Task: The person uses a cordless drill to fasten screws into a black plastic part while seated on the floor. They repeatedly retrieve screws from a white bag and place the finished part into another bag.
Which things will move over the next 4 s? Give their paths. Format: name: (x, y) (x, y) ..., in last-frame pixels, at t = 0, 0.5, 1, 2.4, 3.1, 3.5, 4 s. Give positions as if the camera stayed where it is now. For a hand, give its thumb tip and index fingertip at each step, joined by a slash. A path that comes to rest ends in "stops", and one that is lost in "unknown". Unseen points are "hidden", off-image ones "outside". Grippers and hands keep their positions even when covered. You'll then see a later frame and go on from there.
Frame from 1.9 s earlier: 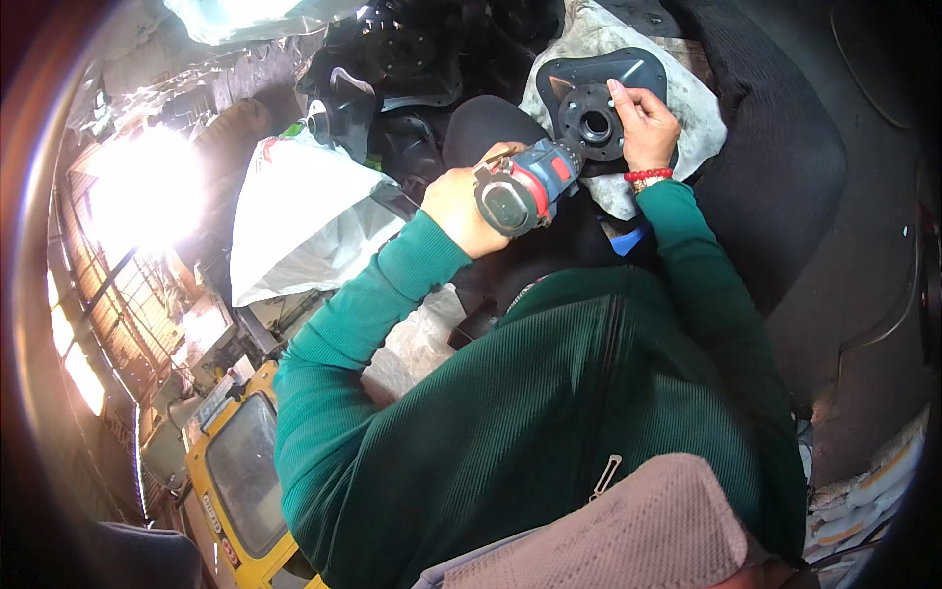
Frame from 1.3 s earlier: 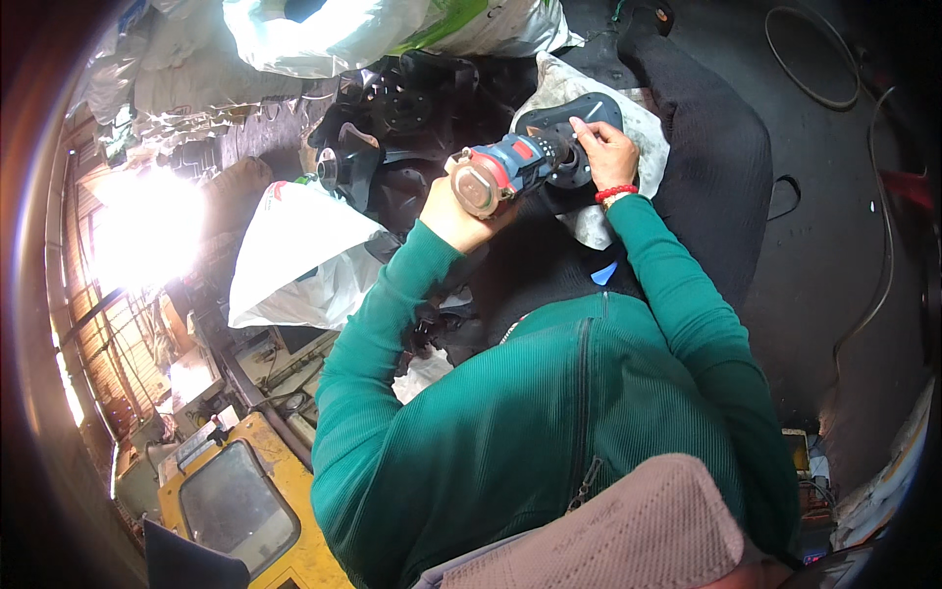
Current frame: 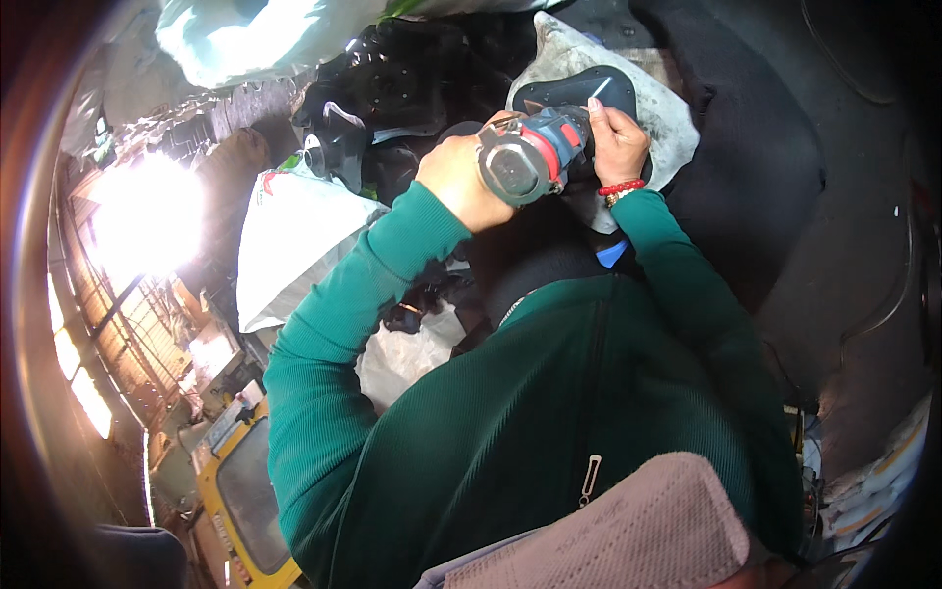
blue and red cordless drill: (533, 153) (524, 275) stops
black plastic housing with flange attached: (581, 106) (577, 103) (410, 160) (333, 152) stops
black plastic housing: hidden hidden hidden hidden (305, 303) (554, 134) (578, 156)
round black flange with holes: hidden hidden hidden hidden outside (738, 54) (571, 148)
left hand: (518, 181)/(514, 128) (529, 305)/(530, 253) (395, 218)/(403, 188) (313, 220)/(315, 227) (296, 321)/(306, 325) (515, 133)/(501, 132) (522, 112)/(513, 116)
right hand: (591, 103)/(590, 113) (591, 102)/(599, 113) (449, 156)/(461, 163) outside unknown

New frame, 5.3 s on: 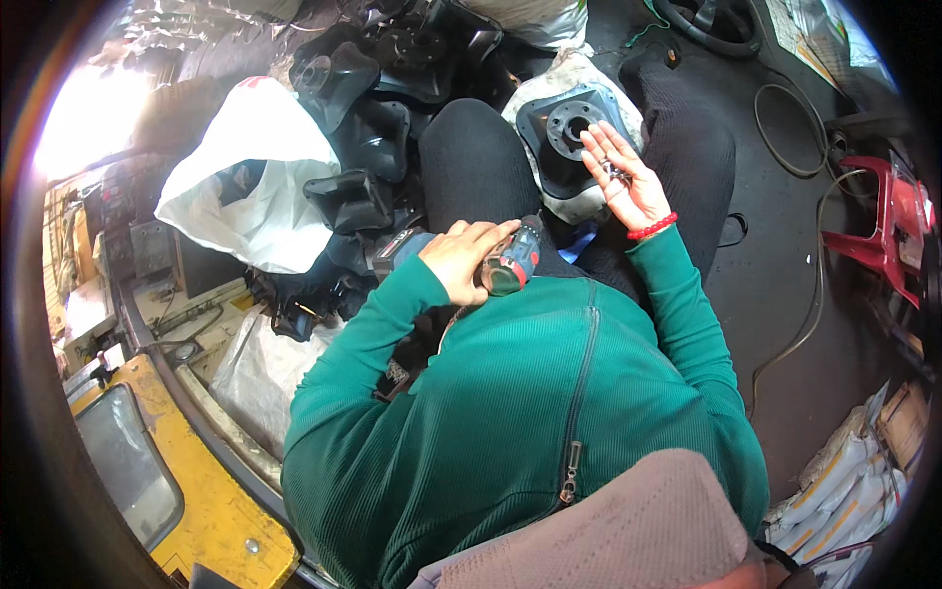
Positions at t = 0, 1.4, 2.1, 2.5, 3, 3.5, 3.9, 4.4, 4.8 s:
blue and red cordless drill: (493, 261) (484, 182) (485, 133) (470, 121) (465, 116) (475, 112) (496, 121) (505, 120) (514, 173)
black plastic housing: (568, 144) (568, 144) (574, 129) (582, 126) (587, 126) (584, 130) (583, 127) stops
handful of silver screws: (615, 172) (602, 186) hidden hidden hidden hidden hidden hidden (623, 177)
left hand: (487, 269)/(512, 222) (498, 220)/(496, 165) (500, 157)/(489, 120) (490, 151)/(479, 106) (486, 147)/(482, 99) (490, 141)/(494, 103) (508, 134)/(503, 106) (522, 139)/(512, 102) (534, 213)/(541, 170)
right hand: (615, 153)/(600, 126) (609, 151)/(587, 148) (593, 130)/(594, 138) (591, 120)/(593, 131) (586, 121)/(586, 132) (586, 126)/(587, 138) (588, 132)/(590, 143) (587, 133)/(588, 140) (629, 156)/(613, 138)

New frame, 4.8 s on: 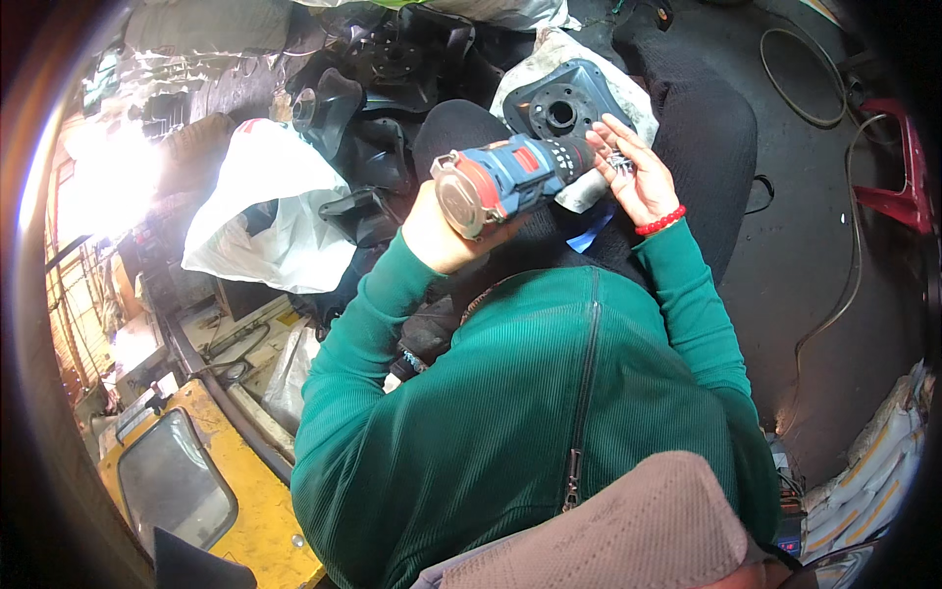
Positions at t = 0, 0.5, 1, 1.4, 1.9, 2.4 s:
blue and red cordless drill: (503, 178) (511, 187) (525, 220) (496, 183) (515, 137) (539, 126)
handful of silver screws: (620, 162) (614, 174) (611, 182) (611, 180) hidden hidden
left hand: (514, 223)/(514, 178) (522, 229)/(521, 181) (513, 261)/(525, 173) (502, 220)/(502, 167) (514, 177)/(505, 139) (522, 152)/(521, 123)
right hand: (622, 139)/(603, 121) (614, 141)/(588, 125) (607, 148)/(577, 142) (613, 140)/(590, 136) (579, 136)/(585, 138) (574, 141)/(580, 148)

